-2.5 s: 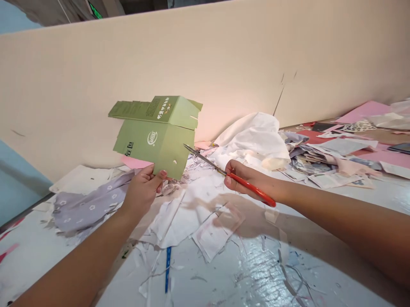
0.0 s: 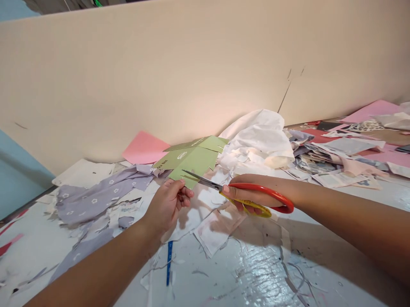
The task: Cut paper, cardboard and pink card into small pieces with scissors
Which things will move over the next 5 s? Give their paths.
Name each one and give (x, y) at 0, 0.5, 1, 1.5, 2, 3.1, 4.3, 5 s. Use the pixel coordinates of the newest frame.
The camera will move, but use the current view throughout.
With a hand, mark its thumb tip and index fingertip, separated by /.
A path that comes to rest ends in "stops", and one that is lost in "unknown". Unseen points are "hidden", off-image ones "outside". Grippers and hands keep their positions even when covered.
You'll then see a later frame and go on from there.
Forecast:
green flattened cardboard box: (191, 158) (184, 156) (180, 153) (183, 152) (182, 147) (181, 147) (178, 136) (183, 141)
left hand: (185, 181)/(182, 187) (184, 180)/(181, 186) (185, 182)/(188, 197) (183, 181)/(181, 204) (183, 181)/(178, 206) (183, 179)/(181, 205) (187, 180)/(185, 208) (177, 174)/(176, 186)

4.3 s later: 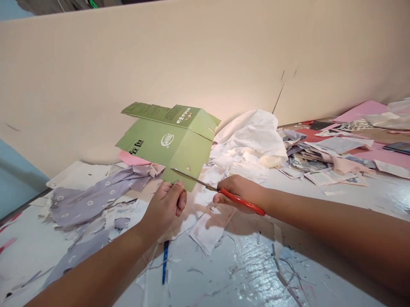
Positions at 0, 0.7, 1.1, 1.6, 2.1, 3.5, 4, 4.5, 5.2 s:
green flattened cardboard box: (173, 137) (178, 141) (180, 141) (138, 163) (161, 153) (134, 170) (143, 172) (140, 171) (139, 171)
red and yellow scissors: (217, 190) (216, 187) (218, 182) (220, 175) hidden (216, 182) (210, 189) stops
left hand: (182, 180)/(180, 207) (173, 175)/(172, 186) (168, 169)/(167, 174) (155, 164)/(154, 169) (174, 173)/(175, 176) (161, 165)/(166, 174) (172, 170)/(178, 180) (174, 172)/(180, 182) (174, 172)/(178, 185)
right hand: (210, 201)/(230, 201) (217, 203)/(226, 201) (221, 202)/(229, 197) (218, 182)/(225, 190) unknown

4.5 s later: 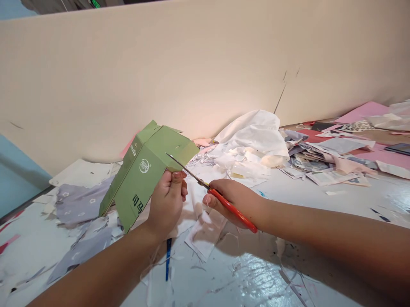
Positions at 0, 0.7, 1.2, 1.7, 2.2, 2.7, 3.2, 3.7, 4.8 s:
green flattened cardboard box: (143, 169) (143, 169) (140, 170) (125, 167) (127, 169) (133, 176) (142, 187) stops
red and yellow scissors: (209, 188) (210, 187) (211, 188) (211, 187) (213, 186) (220, 178) (224, 173) stops
small green cardboard piece: hidden hidden hidden hidden hidden (203, 195) (203, 195) (200, 197) (199, 214)
left hand: (178, 170)/(184, 181) (178, 171)/(182, 184) (179, 171)/(183, 185) (180, 172)/(184, 185) (180, 172)/(183, 182) (171, 169)/(174, 175) (197, 191)/(197, 181) (200, 196)/(197, 193) (197, 212)/(187, 208)
right hand: (196, 200)/(218, 203) (201, 198)/(220, 203) (200, 195)/(221, 202) (203, 196)/(222, 200) (205, 199)/(222, 199) (219, 190)/(230, 182) (230, 182)/(235, 173) (222, 190)/(219, 184) (218, 229)/(210, 213)

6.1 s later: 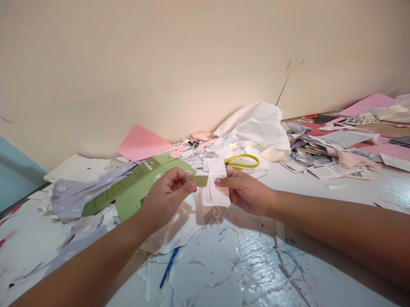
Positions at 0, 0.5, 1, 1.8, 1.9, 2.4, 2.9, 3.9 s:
pale pink folded scrap: (216, 182) (215, 189) (213, 190) (213, 198) (212, 199) (213, 184) (210, 186) (213, 180)
left hand: (194, 183)/(188, 187) (185, 196)/(192, 203) (186, 198)/(190, 207) (195, 210)/(197, 220) (196, 213)/(198, 223) (193, 186)/(198, 184) (197, 187)/(213, 190) (194, 183)/(213, 189)
right hand: (215, 182)/(207, 174) (216, 184)/(204, 180) (214, 186)/(203, 182) (209, 194)/(213, 192) (208, 194)/(213, 192) (213, 181)/(213, 177) (210, 181)/(211, 181) (209, 181)/(206, 178)

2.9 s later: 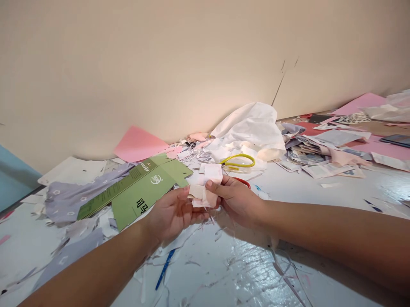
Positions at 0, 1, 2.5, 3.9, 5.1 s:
left hand: (192, 187)/(208, 190) (189, 184)/(208, 189) (207, 208)/(191, 180) (196, 193)/(193, 184) (185, 186)/(185, 189)

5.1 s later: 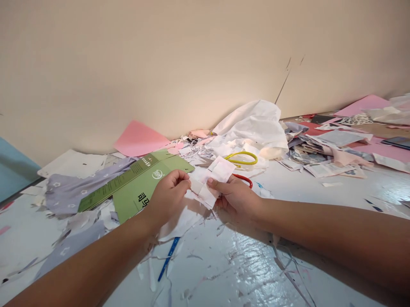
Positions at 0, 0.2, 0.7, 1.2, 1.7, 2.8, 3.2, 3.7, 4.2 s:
left hand: (188, 181)/(188, 184) (189, 180)/(189, 184) (195, 185)/(196, 187) (205, 188)/(199, 188) (206, 189)/(203, 178) (203, 188)/(199, 178) (210, 194)/(206, 184) (212, 196)/(206, 187) (186, 180)/(191, 169)
right hand: (206, 180)/(206, 175) (206, 179)/(206, 174) (206, 179)/(207, 175) (205, 181)/(205, 177) (207, 178)/(209, 176) (208, 175)/(209, 173) (210, 177)/(217, 179) (209, 177)/(214, 178) (206, 174)/(204, 171)

